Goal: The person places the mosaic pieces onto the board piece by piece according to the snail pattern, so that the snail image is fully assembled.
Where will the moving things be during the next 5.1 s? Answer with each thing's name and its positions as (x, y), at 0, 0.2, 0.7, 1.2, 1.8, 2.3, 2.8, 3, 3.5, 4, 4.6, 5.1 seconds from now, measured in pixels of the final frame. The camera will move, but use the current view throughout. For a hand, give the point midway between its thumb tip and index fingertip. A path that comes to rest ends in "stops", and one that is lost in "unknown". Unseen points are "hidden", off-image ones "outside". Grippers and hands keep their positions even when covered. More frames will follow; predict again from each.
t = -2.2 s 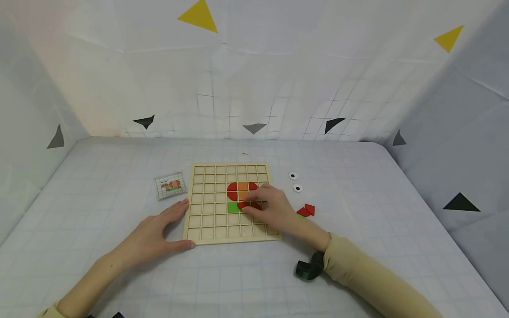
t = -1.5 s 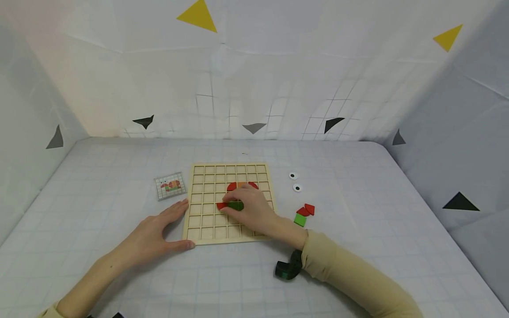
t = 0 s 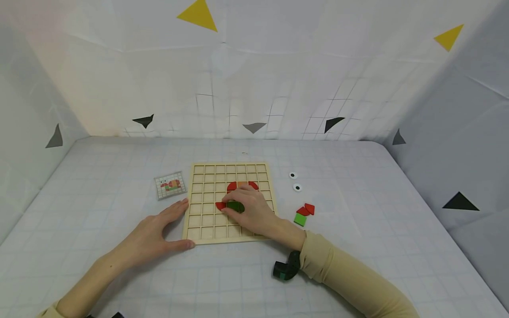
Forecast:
green square mosaic piece: (300, 220) (300, 220) (300, 220) (300, 220) (298, 207) (297, 204) (295, 204) (295, 204) (293, 200) (271, 199) (242, 198) (227, 197)
right hand: (227, 207) (228, 207) (262, 206) (297, 212) (302, 209) (303, 206) (303, 205) (304, 204) (302, 201) (281, 198) (249, 198) (232, 198)

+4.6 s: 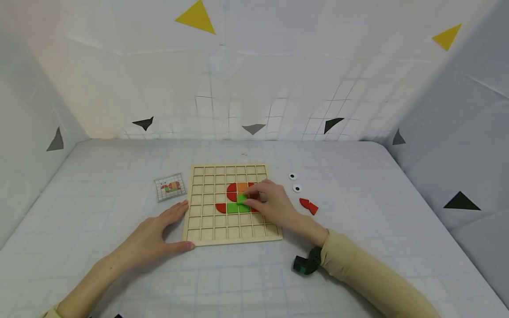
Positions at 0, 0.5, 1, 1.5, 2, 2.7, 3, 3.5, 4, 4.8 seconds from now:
green square mosaic piece: (242, 200) (226, 199) (221, 198) stops
red quarter-circle mosaic piece: (313, 208) (313, 208) (313, 208) (313, 208) (313, 208) (313, 208) (313, 208) (305, 214) (300, 215) (291, 206)
right hand: (249, 199) (232, 199) (227, 197) (227, 198) (228, 197) (294, 194) (316, 198) (314, 205) (307, 210) (296, 207)

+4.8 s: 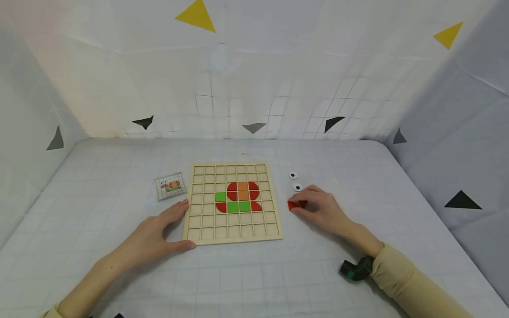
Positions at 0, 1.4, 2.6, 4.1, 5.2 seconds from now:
red quarter-circle mosaic piece: (292, 205) (228, 189) (220, 187) stops
right hand: (296, 207) (230, 189) (222, 186) (284, 192) (307, 199)

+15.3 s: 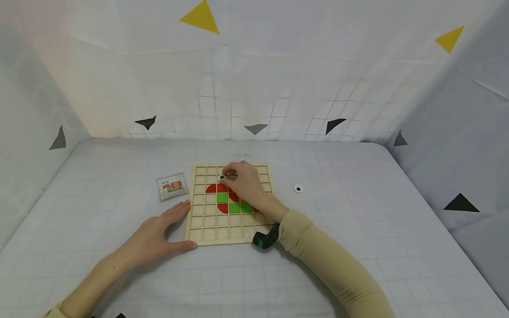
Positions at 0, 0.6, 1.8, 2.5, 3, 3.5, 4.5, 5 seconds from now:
round white eye piece: (298, 188) (298, 188) (297, 188) (297, 188) (296, 188) (295, 187) (293, 185) (279, 180)
right hand: (226, 178) (249, 179) (300, 187) (302, 187) (302, 187) (301, 187) (299, 185) (284, 180)

